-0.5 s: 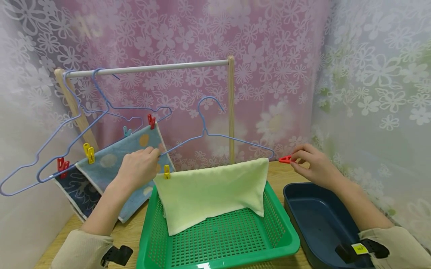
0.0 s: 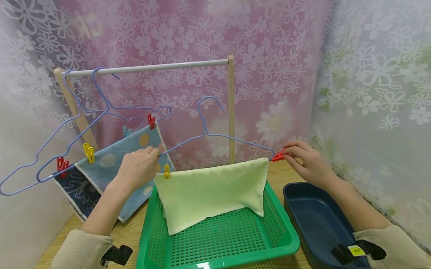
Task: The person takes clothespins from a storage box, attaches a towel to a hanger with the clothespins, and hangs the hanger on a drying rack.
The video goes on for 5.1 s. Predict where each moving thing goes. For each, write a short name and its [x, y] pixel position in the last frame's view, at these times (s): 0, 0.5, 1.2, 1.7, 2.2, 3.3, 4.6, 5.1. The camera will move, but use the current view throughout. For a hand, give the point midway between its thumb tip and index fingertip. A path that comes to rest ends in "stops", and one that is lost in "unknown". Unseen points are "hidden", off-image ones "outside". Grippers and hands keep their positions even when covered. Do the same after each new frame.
red clothespin: [277, 157] [270, 157] [264, 158] [261, 160] [259, 162] [259, 159] [253, 160] [244, 153]
blue wire hanger: [205, 134] [205, 134] [206, 134] [206, 134] [206, 135] [205, 135] [199, 134] [187, 126]
pale yellow-green towel: [212, 191] [212, 192] [213, 192] [212, 192] [212, 192] [212, 192] [207, 193] [198, 188]
left hand: [160, 161] [161, 161] [161, 161] [161, 161] [160, 161] [159, 161] [153, 160] [138, 155]
right hand: [287, 158] [278, 160] [272, 160] [268, 162] [265, 161] [261, 164] [265, 157] [274, 147]

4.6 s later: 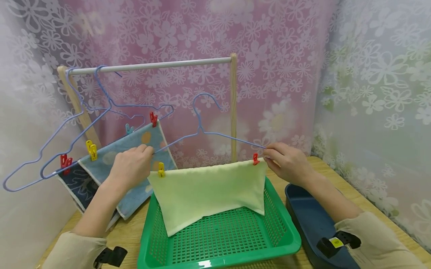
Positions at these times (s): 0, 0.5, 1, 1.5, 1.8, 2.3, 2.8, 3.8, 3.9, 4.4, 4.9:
red clothespin: [255, 159] [246, 152] [232, 137] [212, 124] [204, 122] [184, 119] [171, 121] [186, 115] [187, 115] [187, 119] hidden
blue wire hanger: [201, 132] [189, 125] [171, 111] [151, 102] [142, 100] [127, 98] [120, 103] [132, 94] [133, 93] [139, 97] hidden
pale yellow-green towel: [209, 191] [199, 187] [184, 176] [169, 168] [161, 167] [142, 165] [133, 165] [144, 159] [145, 159] [148, 161] hidden
left hand: [155, 158] [140, 153] [119, 143] [96, 143] [88, 142] [77, 139] [71, 142] [82, 133] [82, 131] [94, 130] unknown
right hand: [267, 157] [276, 147] [264, 143] [243, 137] [237, 135] stops

